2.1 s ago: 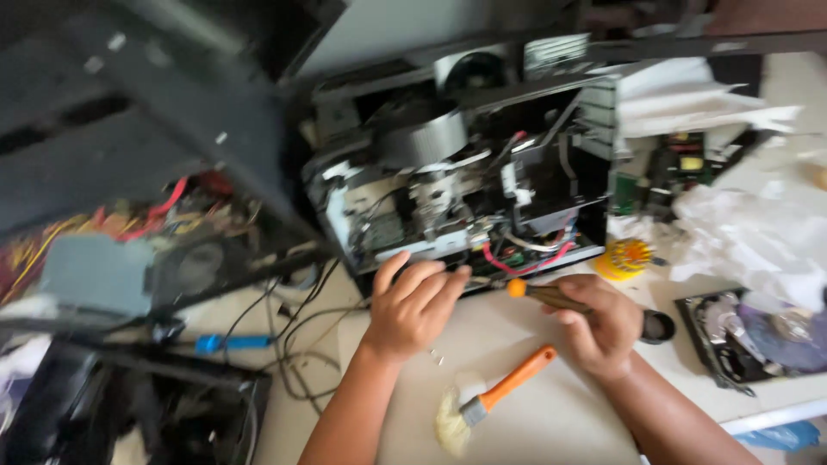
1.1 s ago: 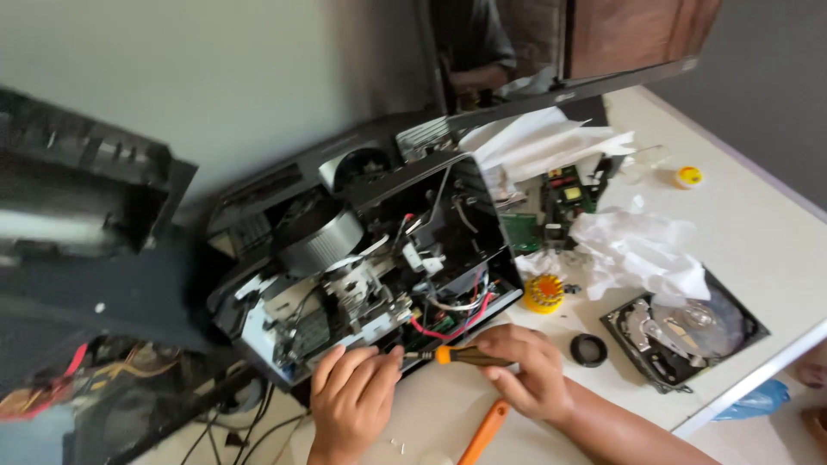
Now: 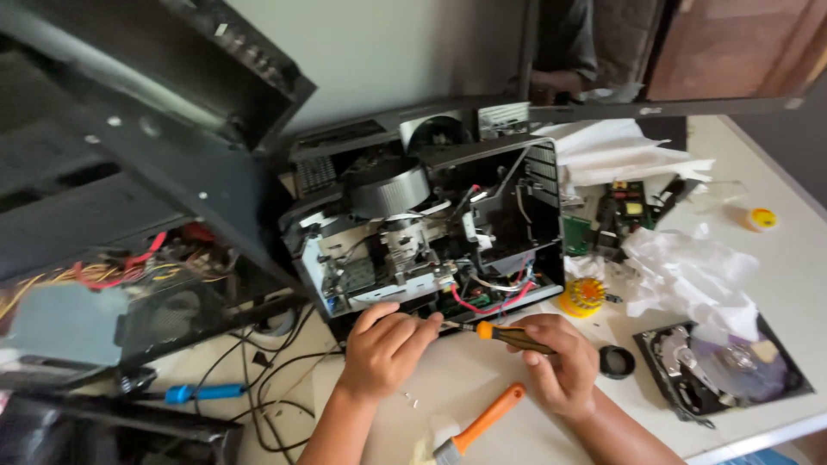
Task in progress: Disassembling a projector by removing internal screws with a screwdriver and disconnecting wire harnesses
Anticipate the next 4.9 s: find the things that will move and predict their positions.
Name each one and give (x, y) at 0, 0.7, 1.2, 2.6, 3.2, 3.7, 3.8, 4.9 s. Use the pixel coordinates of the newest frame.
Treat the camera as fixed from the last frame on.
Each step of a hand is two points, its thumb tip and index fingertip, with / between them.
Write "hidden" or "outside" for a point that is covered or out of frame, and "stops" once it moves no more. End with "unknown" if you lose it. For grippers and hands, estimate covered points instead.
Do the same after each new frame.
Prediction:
orange and black screwdriver: (500, 333) (495, 329) (496, 330) (496, 329) (500, 323) (493, 321) (491, 325) (498, 310)
left hand: (437, 323)/(439, 321) (432, 316)/(431, 323) (425, 314)/(426, 321) (426, 311)/(425, 318) (421, 310)/(425, 316) (417, 311)/(427, 320) (420, 311)/(426, 322) (410, 320)/(416, 326)
right hand: (533, 357)/(532, 333) (526, 348)/(527, 327) (527, 351)/(528, 328) (533, 347)/(530, 320) (534, 341)/(537, 316) (528, 336)/(527, 314) (524, 339)/(523, 318) (527, 327)/(532, 307)

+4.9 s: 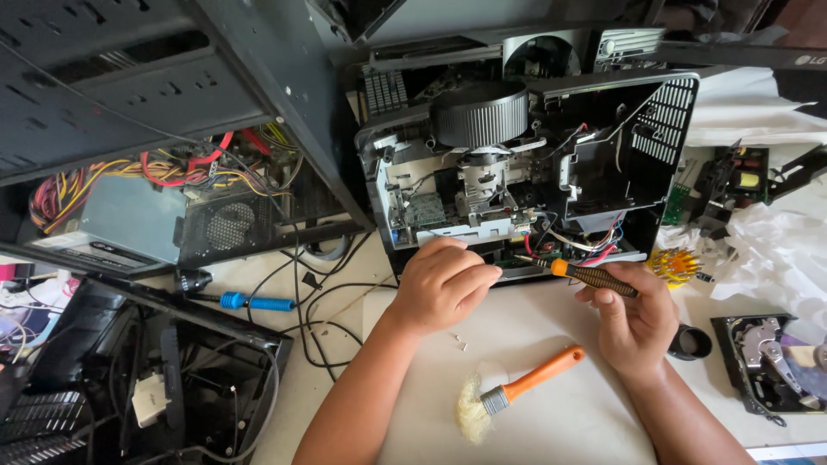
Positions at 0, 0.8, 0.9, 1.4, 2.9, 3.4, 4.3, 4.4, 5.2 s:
orange and black screwdriver: (575, 271) (588, 262) (582, 272) (578, 274) (638, 289) (627, 294) (571, 286) (584, 297) (581, 302)
thin black cable with small blue sensor board: hidden hidden hidden hidden hidden hidden (478, 241) (463, 259) (455, 260)
left hand: (488, 267)/(493, 274) (484, 261)/(492, 273) (490, 262)/(496, 262) (489, 259)/(501, 271) (534, 223)/(536, 204) (514, 213)/(511, 176) (485, 254)/(477, 220) (482, 263)/(474, 235) (489, 284)/(492, 268)
right hand: (608, 294)/(616, 274) (618, 289)/(633, 274) (611, 296)/(627, 277) (609, 295)/(620, 273) (681, 317)/(691, 288) (668, 317)/(677, 288) (585, 313)/(616, 277) (615, 322)/(627, 284) (592, 322)/(634, 302)

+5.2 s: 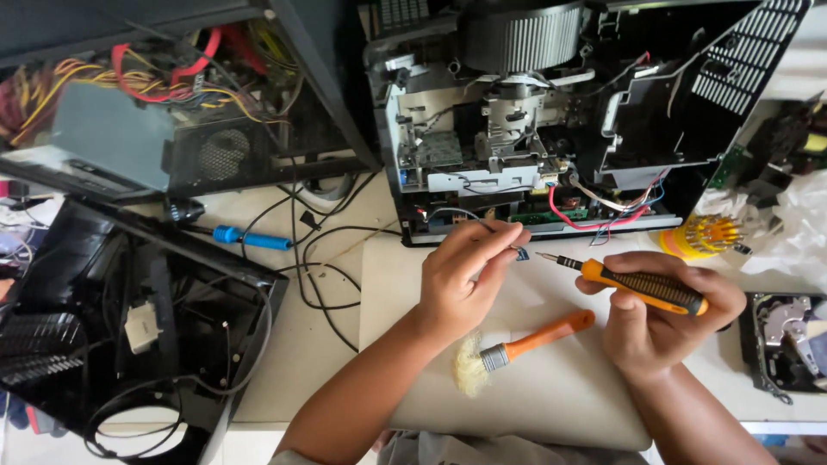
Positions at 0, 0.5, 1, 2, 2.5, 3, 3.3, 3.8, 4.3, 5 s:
orange and black screwdriver: (618, 278) (558, 262) (556, 261) (561, 263) stops
thin black cable with small blue sensor board: (473, 217) (473, 237) (471, 236) (513, 306) (520, 301) (531, 306) (526, 316) (535, 288) (520, 243) (501, 222)
left hand: (508, 248)/(517, 230) (504, 259)/(504, 235) (505, 259)/(503, 241) (609, 339)/(623, 321) (616, 308)/(621, 297) (622, 304)/(625, 294) (615, 302)/(607, 290) (604, 289)/(607, 273) (577, 261)/(582, 269) (557, 241)/(561, 234)
right hand: (626, 301)/(681, 283) (543, 275)/(579, 260) (552, 294)/(547, 265) (653, 351)/(618, 366) (642, 324)/(613, 272) (651, 302)/(635, 278) (641, 299)/(631, 278) (658, 287)/(630, 280) (636, 272)/(626, 288) (596, 242)/(590, 258)

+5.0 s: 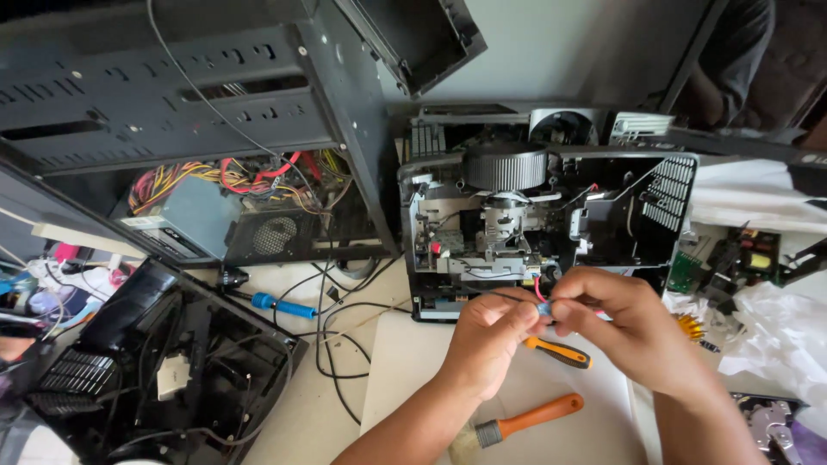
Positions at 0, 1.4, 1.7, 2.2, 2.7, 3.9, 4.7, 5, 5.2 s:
thin black cable with small blue sensor board: (488, 292) (541, 294) (549, 288) (520, 302) (486, 324) (492, 319) (510, 337) (509, 348) (503, 351)
left hand: (532, 310)/(537, 307) (499, 286)/(520, 290) (504, 279)/(505, 282) (485, 284)/(476, 279) (448, 307)/(448, 301) (439, 303)/(443, 298) (473, 345)/(478, 341) (471, 330)/(474, 329) (470, 328)/(464, 330)
right hand: (556, 307)/(555, 322) (580, 322)/(579, 322) (614, 303)/(617, 311) (568, 326)/(566, 316) (551, 338)/(546, 329) (555, 334)/(554, 323) (542, 357)/(531, 345) (545, 362)/(534, 359) (535, 372)/(523, 369)

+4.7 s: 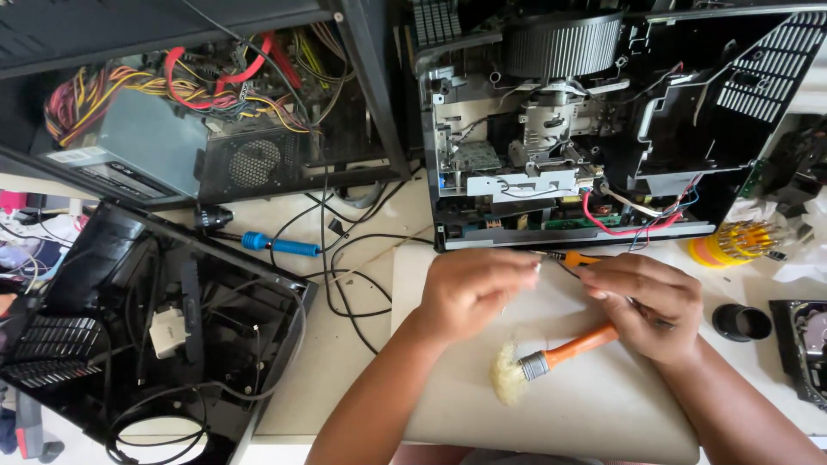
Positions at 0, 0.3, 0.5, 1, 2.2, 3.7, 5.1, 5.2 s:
thin black cable with small blue sensor board: (566, 269) (563, 280) (557, 285) (554, 306) (534, 256) (550, 294) (533, 234) (527, 234)
left hand: (524, 282)/(533, 277) (518, 263)/(519, 262) (515, 260)/(506, 263) (523, 288)/(522, 286) (480, 247)/(474, 249) (530, 291)/(517, 292) (460, 224)/(455, 231) (457, 226)/(459, 227)
right hand: (601, 287)/(587, 275) (606, 294)/(591, 291) (600, 307)/(582, 304) (574, 317)/(567, 311) (609, 271)/(611, 272) (597, 264)/(581, 272) (601, 250)/(619, 247) (598, 254)/(614, 243)

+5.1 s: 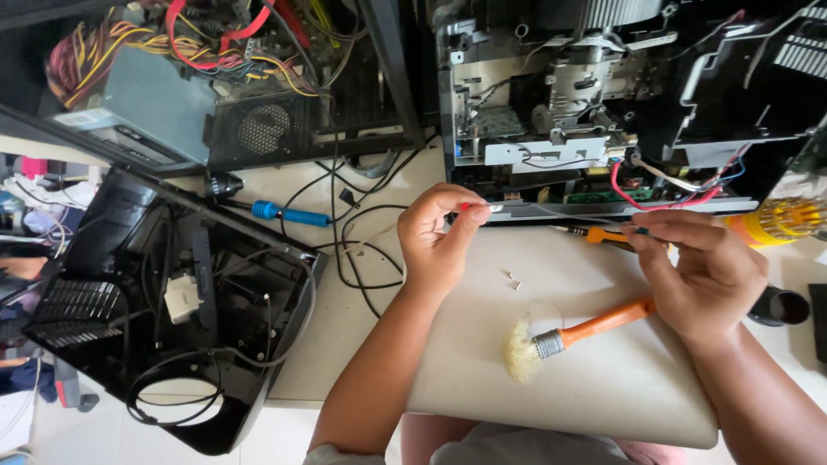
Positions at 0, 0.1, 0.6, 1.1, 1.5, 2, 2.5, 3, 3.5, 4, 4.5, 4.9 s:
thin black cable with small blue sensor board: (562, 216) (555, 215) (548, 249) (598, 223) (585, 237) (576, 243) (574, 227) (572, 235) (569, 229) (574, 218) (565, 212) (581, 232)
left hand: (483, 204)/(477, 210) (480, 206)/(481, 207) (516, 230)/(493, 239) (615, 234)/(596, 196) (597, 226)/(602, 217) (582, 248)/(584, 245) (565, 227)/(571, 218) (562, 226)/(564, 232) (548, 215)/(552, 214) (561, 226)/(566, 215) (538, 205)/(544, 203) (566, 228)/(580, 235)
right hand: (637, 235)/(657, 231) (633, 239)/(652, 227) (625, 244)/(626, 235) (606, 215)/(596, 192) (594, 222)/(580, 204) (592, 253)/(585, 257) (592, 223)/(579, 220) (592, 241)/(584, 252) (588, 234)/(578, 228) (609, 218)/(605, 216) (602, 228)/(597, 222) (620, 204)/(616, 204)

